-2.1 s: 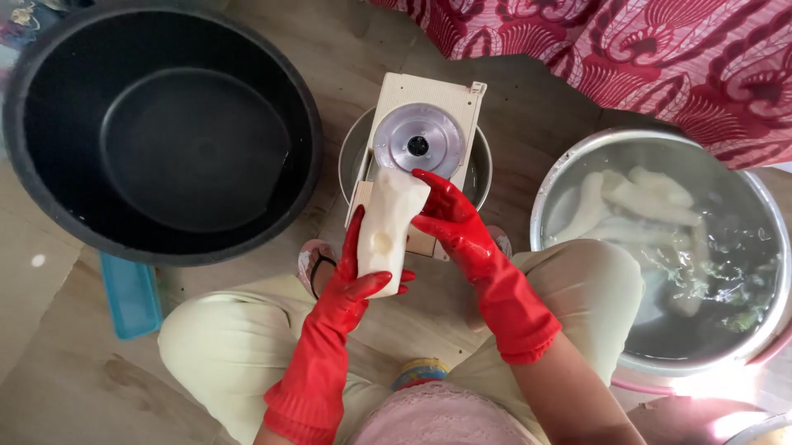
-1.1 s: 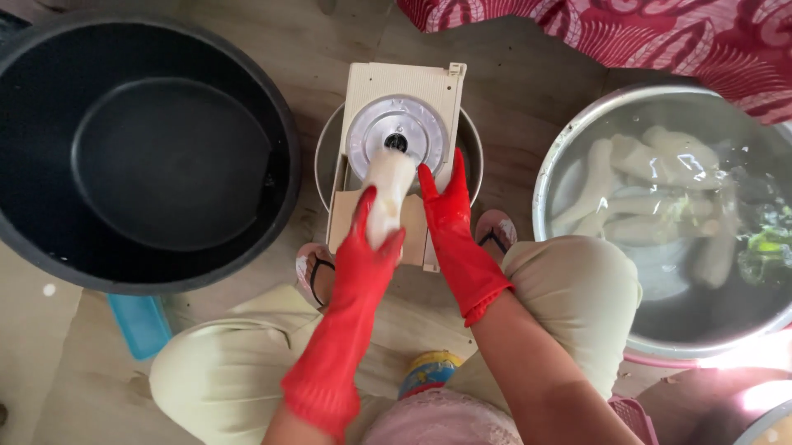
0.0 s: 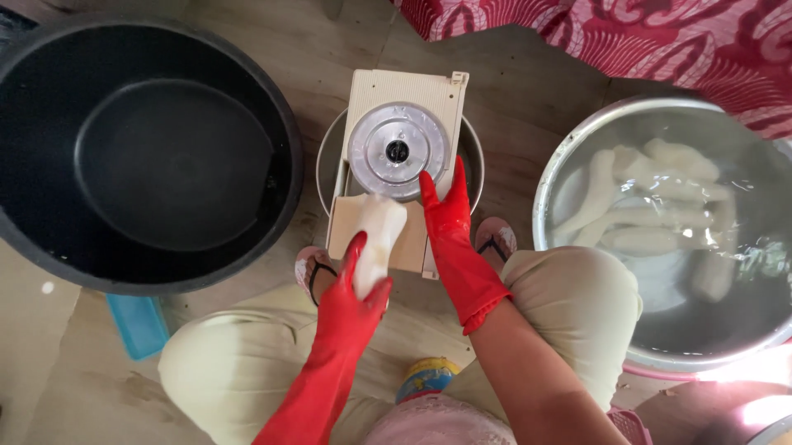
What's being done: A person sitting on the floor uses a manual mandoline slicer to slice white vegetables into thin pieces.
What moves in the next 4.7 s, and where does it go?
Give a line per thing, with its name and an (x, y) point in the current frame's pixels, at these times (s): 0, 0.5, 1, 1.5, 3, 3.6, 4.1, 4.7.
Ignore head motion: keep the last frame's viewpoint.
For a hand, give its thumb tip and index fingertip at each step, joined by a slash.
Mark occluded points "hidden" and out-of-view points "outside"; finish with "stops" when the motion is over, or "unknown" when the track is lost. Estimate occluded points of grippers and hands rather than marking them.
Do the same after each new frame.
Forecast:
peeled white root vegetable: (376, 244) (377, 246) (381, 234) (383, 217) (385, 186) (382, 195) (384, 204) (377, 243)
left hand: (388, 282)/(366, 240) (388, 284)/(365, 242) (387, 272)/(360, 227) (401, 252)/(374, 212) (400, 218)/(372, 182) (395, 230)/(365, 190) (392, 245)/(367, 203) (392, 280)/(359, 230)

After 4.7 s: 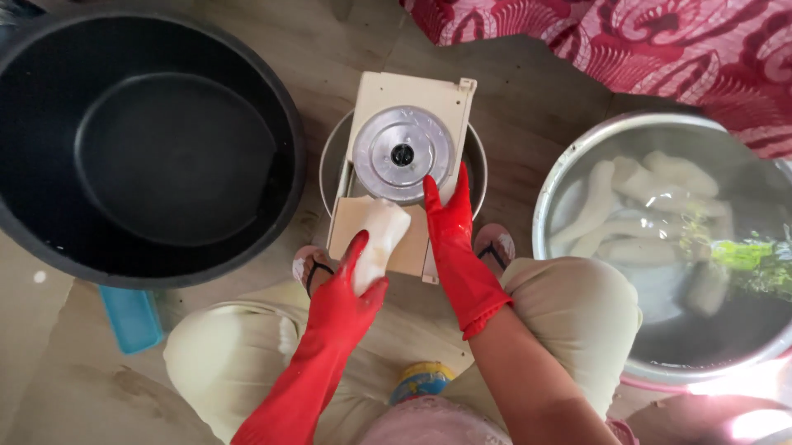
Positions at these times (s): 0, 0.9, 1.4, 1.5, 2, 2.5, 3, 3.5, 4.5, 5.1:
peeled white root vegetable: (377, 245) (380, 188) (386, 211) (381, 205) (348, 184) (389, 196) (393, 144) (392, 149) (390, 159) (386, 201)
left hand: (391, 282)/(360, 231) (365, 195)/(364, 166) (335, 246)/(373, 191) (370, 257)/(371, 209) (387, 175)/(334, 151) (434, 200)/(381, 180) (438, 155)/(386, 128) (437, 159)/(388, 133) (431, 165)/(384, 141) (438, 206)/(385, 178)
right hand: (423, 173)/(461, 164) (440, 172)/(470, 157) (422, 178)/(417, 140) (415, 186)/(405, 172) (437, 178)/(434, 170) (415, 186)/(463, 169) (421, 181)/(466, 169) (429, 182)/(462, 169) (432, 184)/(466, 165) (439, 183)/(467, 166)

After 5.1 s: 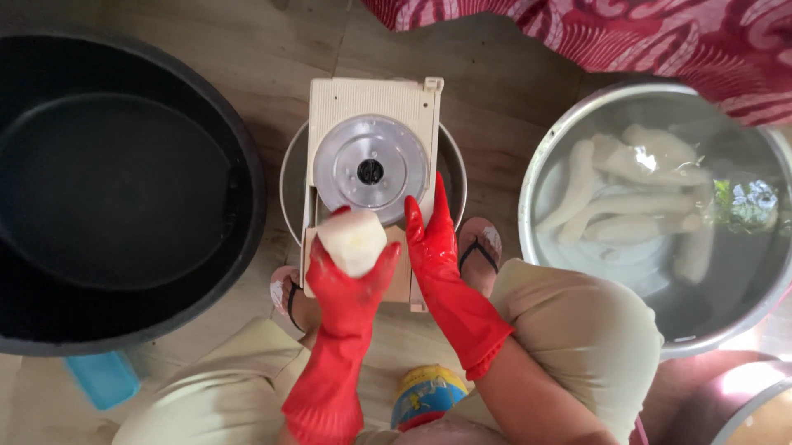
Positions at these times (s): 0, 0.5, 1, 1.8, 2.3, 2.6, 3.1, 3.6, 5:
peeled white root vegetable: (354, 241) (351, 242) (353, 239) (345, 162) (344, 161) (349, 217) (354, 211) (354, 206) (351, 236)
left hand: (412, 239)/(348, 214) (408, 239)/(344, 213) (406, 235)/(347, 212) (400, 167)/(331, 147) (397, 166)/(333, 150) (400, 209)/(338, 188) (409, 208)/(353, 185) (406, 204)/(350, 183) (407, 233)/(347, 213)
right hand: (409, 204)/(438, 177) (418, 206)/(438, 180) (412, 205)/(435, 178) (414, 205)/(437, 178) (414, 204)/(438, 179) (423, 199)/(438, 177) (422, 201)/(437, 177) (415, 199)/(435, 175) (438, 202)/(444, 180)

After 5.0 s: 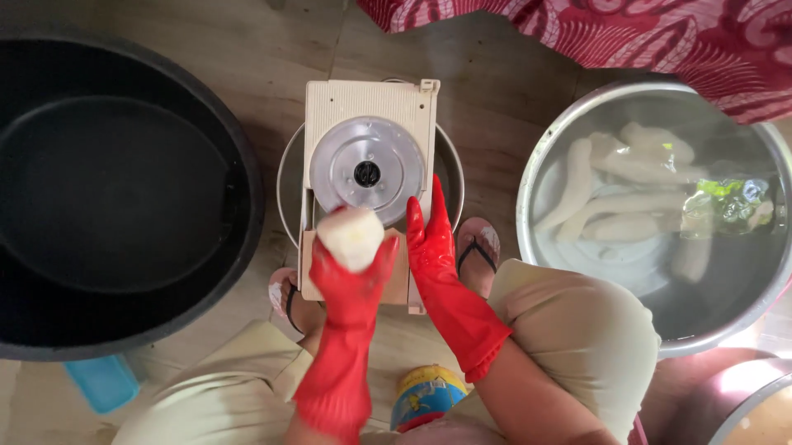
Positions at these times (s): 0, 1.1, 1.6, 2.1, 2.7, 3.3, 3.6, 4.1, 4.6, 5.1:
peeled white root vegetable: (351, 237) (354, 181) (353, 172) (352, 176) (347, 159) (355, 198) (355, 178) (349, 180) (348, 178) (349, 172)
left hand: (407, 235)/(347, 214) (405, 183)/(345, 161) (410, 175)/(346, 157) (402, 178)/(340, 162) (401, 159)/(338, 146) (406, 199)/(348, 180) (405, 181)/(345, 160) (403, 180)/(337, 163) (403, 182)/(341, 169) (398, 175)/(335, 159)
right hand: (438, 203)/(444, 180) (416, 204)/(438, 176) (412, 201)/(437, 177) (412, 204)/(435, 178) (410, 202)/(435, 178) (418, 203)/(440, 176) (417, 205)/(438, 177) (441, 204)/(440, 180) (409, 203)/(435, 178) (415, 201)/(437, 175)

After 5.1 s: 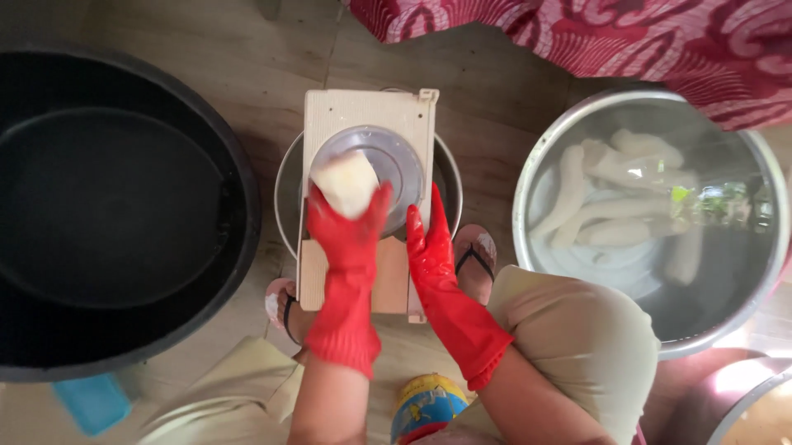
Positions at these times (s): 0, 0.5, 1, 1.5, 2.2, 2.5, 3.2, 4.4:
peeled white root vegetable: (346, 183) (296, 226) (329, 271) (338, 323) (349, 287) (347, 293) (346, 290) (349, 230)
left hand: (395, 186)/(332, 171) (271, 218)/(299, 193) (306, 293)/(297, 255) (357, 375)/(316, 301) (370, 320)/(344, 280) (370, 328)/(344, 284) (368, 319)/(334, 281) (374, 264)/(343, 227)
right hand: (411, 211)/(432, 186) (392, 222)/(413, 188) (364, 276)/(372, 201) (359, 350)/(342, 236) (402, 215)/(431, 184) (394, 221)/(424, 194) stops

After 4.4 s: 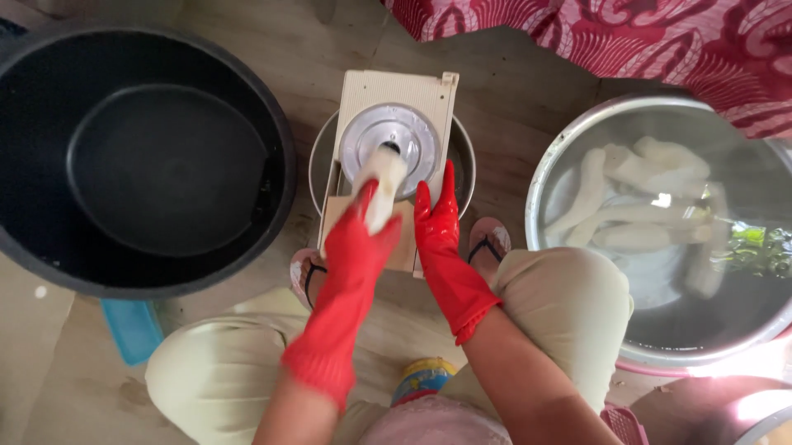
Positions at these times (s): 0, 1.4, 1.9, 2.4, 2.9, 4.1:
peeled white root vegetable: (381, 188) (377, 223) (380, 215) (383, 215) (381, 217) (377, 180)
left hand: (401, 221)/(376, 186) (400, 247)/(374, 213) (403, 240)/(377, 205) (407, 241)/(382, 207) (405, 241)/(378, 207) (396, 212)/(371, 175)
right hand: (422, 183)/(451, 163) (421, 186)/(450, 164) (424, 184)/(450, 163) (428, 188)/(454, 163) (427, 189)/(451, 166) (452, 193)/(458, 170)

